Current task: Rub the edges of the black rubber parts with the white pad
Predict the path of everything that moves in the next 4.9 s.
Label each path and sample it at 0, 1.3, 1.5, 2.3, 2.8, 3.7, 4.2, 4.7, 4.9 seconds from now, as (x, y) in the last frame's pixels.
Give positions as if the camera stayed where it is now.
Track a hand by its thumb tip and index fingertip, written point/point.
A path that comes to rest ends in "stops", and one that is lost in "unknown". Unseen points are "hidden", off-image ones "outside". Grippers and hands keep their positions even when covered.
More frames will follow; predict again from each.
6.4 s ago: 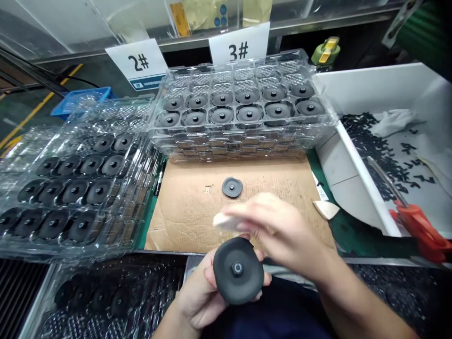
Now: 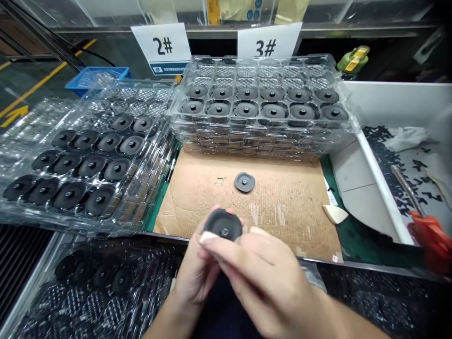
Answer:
black rubber disc: (223, 229) (223, 227) (237, 231) (255, 222) (243, 174) (307, 92) stops
white wedge-shaped pad: (208, 239) (251, 214) stops
red air blow gun: (431, 238) (431, 238) (431, 238) (431, 238) (431, 238) (431, 238) (431, 238) (434, 235) (443, 235)
left hand: (214, 245)/(220, 211) (202, 235)/(215, 201) (247, 253)/(199, 203) (260, 235)/(263, 202) (247, 155)/(255, 154) (325, 64)/(322, 60) unknown
right hand: (233, 263)/(210, 240) (295, 246)/(287, 230) (279, 236)/(267, 228) (278, 218)/(275, 210) (265, 152)/(259, 161) (263, 158)/(257, 161) (260, 176)/(253, 174) (398, 247)/(408, 215) (408, 235)/(398, 218)

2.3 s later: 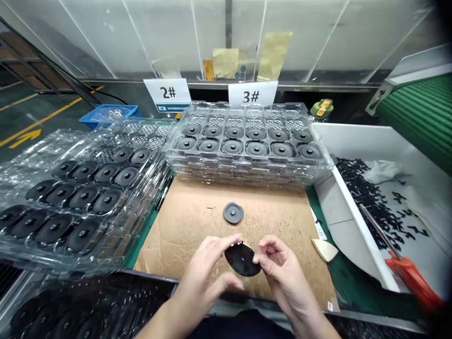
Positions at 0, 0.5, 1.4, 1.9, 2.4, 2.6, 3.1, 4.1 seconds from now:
black rubber disc: (242, 259) (230, 206) (289, 129) stops
red air blow gun: (411, 277) (411, 277) (411, 277) (411, 277) (402, 273) (409, 275) (410, 205) (390, 200)
left hand: (240, 280)/(243, 242) (228, 194)/(235, 193) (294, 117)/(293, 112) unknown
right hand: (257, 260)/(255, 250) (250, 186)/(246, 193) (252, 189)/(246, 192) (244, 211)/(239, 208) (390, 294)/(393, 255) (396, 281)/(385, 258) (390, 205)/(382, 211) (374, 200)/(375, 213)

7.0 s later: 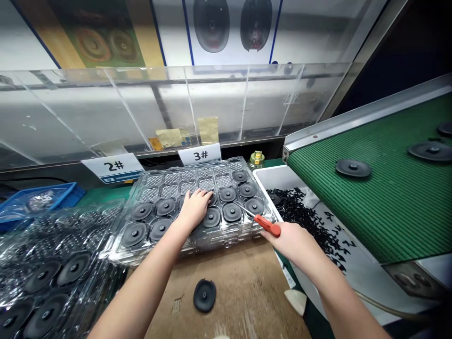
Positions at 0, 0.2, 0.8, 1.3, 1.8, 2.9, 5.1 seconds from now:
red air blow gun: (267, 224) (270, 225) (270, 234) (257, 245) (240, 247) (215, 250) (360, 326)
left hand: (212, 204)/(212, 195) (212, 203)/(212, 194) (211, 198)/(208, 190) (188, 205)/(189, 197) (181, 218)/(184, 205) (159, 227)/(160, 212) unknown
right hand: (264, 231)/(272, 239) (267, 232)/(275, 240) (267, 239)/(275, 250) (255, 249)/(265, 259) (237, 252)/(248, 261) (211, 258)/(222, 266) outside/(347, 300)

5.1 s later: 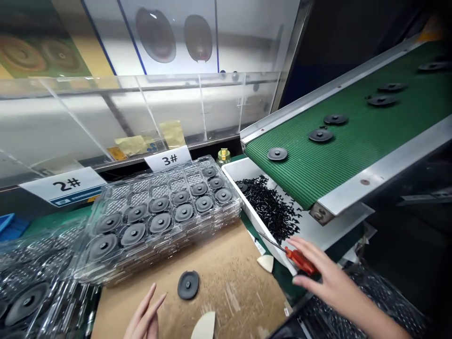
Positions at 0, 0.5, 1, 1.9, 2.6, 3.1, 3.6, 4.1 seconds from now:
white wedge-shaped pad: (204, 327) (204, 327) (204, 327) (200, 326) (193, 303) outside outside outside
black rubber disc: (278, 153) (252, 223) outside outside outside outside outside outside
right hand: (294, 272)/(287, 244) (259, 157)/(270, 140) outside outside/(197, 330) (185, 330)/(176, 312) outside outside outside

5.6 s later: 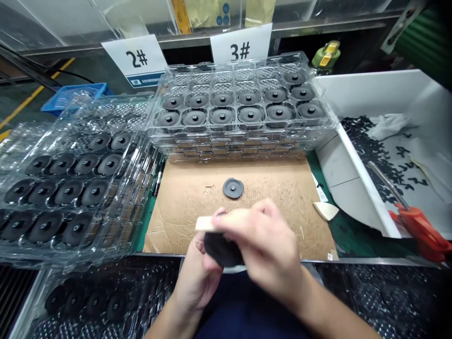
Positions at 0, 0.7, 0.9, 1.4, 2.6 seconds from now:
white wedge-shaped pad: (208, 223) (211, 240) (204, 218) (217, 231) hidden
black rubber disc: (223, 247) (227, 227) (215, 247) (227, 256) (223, 236)
left hand: (216, 254)/(220, 213) (215, 236)/(217, 211) (218, 241)/(218, 214) (216, 251)/(228, 228) (207, 243)/(220, 213)
right hand: (243, 229)/(218, 223) (236, 263)/(213, 242) (225, 246)/(205, 223) (245, 242)/(217, 239) (254, 230)/(245, 223)

